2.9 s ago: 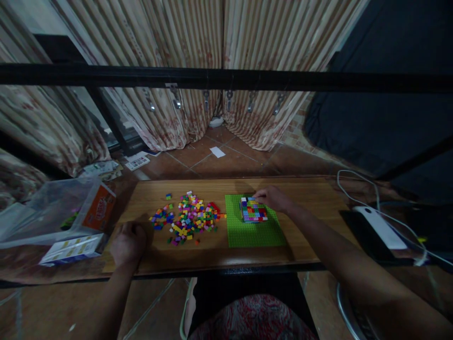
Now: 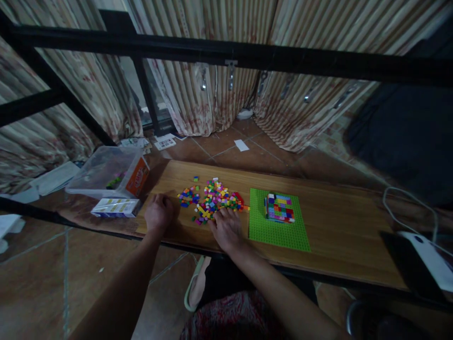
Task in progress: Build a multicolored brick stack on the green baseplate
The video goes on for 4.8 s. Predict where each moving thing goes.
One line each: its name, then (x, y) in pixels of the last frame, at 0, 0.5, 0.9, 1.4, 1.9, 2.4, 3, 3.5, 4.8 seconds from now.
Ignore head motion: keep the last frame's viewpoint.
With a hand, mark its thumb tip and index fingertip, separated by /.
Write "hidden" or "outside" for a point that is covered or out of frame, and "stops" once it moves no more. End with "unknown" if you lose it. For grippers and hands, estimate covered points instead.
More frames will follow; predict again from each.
yellow brick: hidden hidden (246, 240) (303, 280) (317, 285) (308, 234) (281, 198) (280, 195) (277, 200)
small green brick: hidden hidden (242, 238) (296, 275) (311, 281) hidden hidden hidden hidden
left hand: (168, 200)/(167, 200) (167, 200)/(167, 199) (162, 198)/(161, 198) (306, 284)/(293, 276) (319, 286)/(308, 288) (289, 247)/(283, 249) (265, 222)/(263, 221) (272, 211)/(274, 202) (261, 225)/(263, 224)
right hand: (210, 221)/(214, 222) (224, 218)/(222, 215) (245, 243)/(242, 239) (300, 282)/(293, 279) (315, 290)/(308, 290) (312, 239)/(303, 239) (285, 199)/(281, 196) (282, 197)/(281, 194) (279, 195)/(275, 195)

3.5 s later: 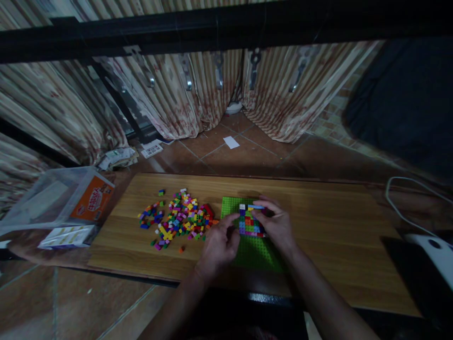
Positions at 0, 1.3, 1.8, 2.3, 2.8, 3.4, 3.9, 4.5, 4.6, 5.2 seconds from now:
small green brick: hidden hidden (223, 254) (241, 265) (235, 264) (253, 273) (266, 208) stops
left hand: (237, 231)/(241, 217) (225, 249)/(230, 246) (224, 260)/(225, 249) (243, 271)/(237, 249) (238, 270)/(235, 252) (245, 272)/(242, 254) (220, 264)/(219, 259) stops
right hand: (252, 210)/(253, 205) (248, 208)/(248, 206) (253, 247)/(246, 240) (245, 271)/(240, 262) (241, 277)/(234, 269) (260, 273)/(254, 267) (268, 209)/(264, 206) stops

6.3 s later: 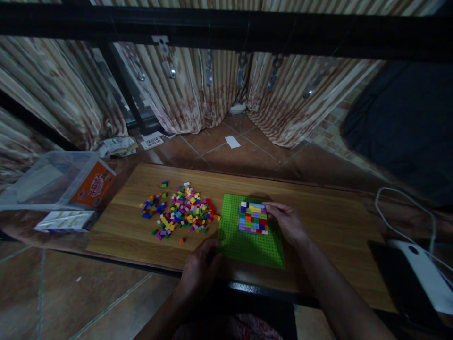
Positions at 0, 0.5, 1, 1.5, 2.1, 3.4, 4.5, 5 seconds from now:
small pink brick: hidden hidden hidden hidden (207, 207) (179, 250) (238, 243) (256, 211)
small magenta brick: hidden hidden hidden hidden (209, 208) (179, 250) (199, 246) hidden
left hand: (219, 256)/(220, 245) (219, 254)/(221, 246) (217, 259)/(222, 255) (182, 251)/(187, 249) (154, 243)/(157, 234) (175, 253)/(179, 252) (200, 251)/(200, 246) (197, 245)/(198, 242)
right hand: (265, 206)/(262, 205) (269, 206)/(263, 204) (270, 202)/(267, 203) (218, 224)/(212, 220) (210, 210)/(207, 208) (178, 254)/(178, 253) (243, 248)/(237, 242) (258, 209)/(256, 211)

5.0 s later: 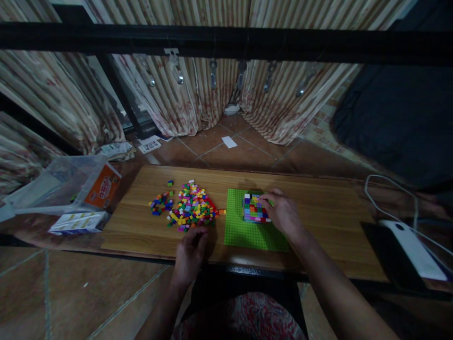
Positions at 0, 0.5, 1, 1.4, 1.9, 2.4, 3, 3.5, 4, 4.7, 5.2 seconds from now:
small orange-yellow brick: hidden hidden hidden hidden hidden hidden hidden hidden hidden (198, 210) (234, 211)
right hand: (261, 199)/(259, 202) (260, 200)/(259, 201) (258, 201)/(260, 202) (260, 203)/(260, 206) (256, 205)/(258, 206) (259, 206)/(263, 207) (260, 206)/(260, 204) (262, 203)/(262, 204) (222, 226)/(218, 230) (198, 214)/(195, 215) (237, 213)/(233, 209)

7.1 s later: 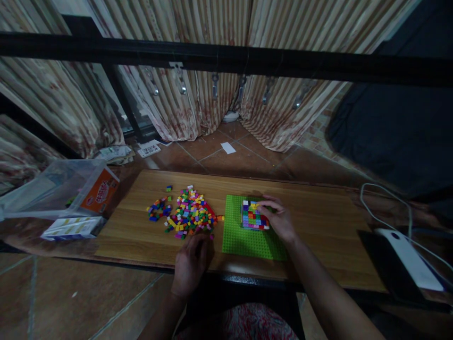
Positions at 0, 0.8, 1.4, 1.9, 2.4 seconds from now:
left hand: (205, 244)/(208, 241) (206, 244)/(208, 241) (207, 244)/(209, 241) (181, 247)/(184, 241) (135, 226)/(133, 214)
right hand: (259, 207)/(258, 205) (260, 202)/(258, 199) (256, 203)/(255, 203) (280, 202)/(276, 202) (237, 254)/(234, 248)

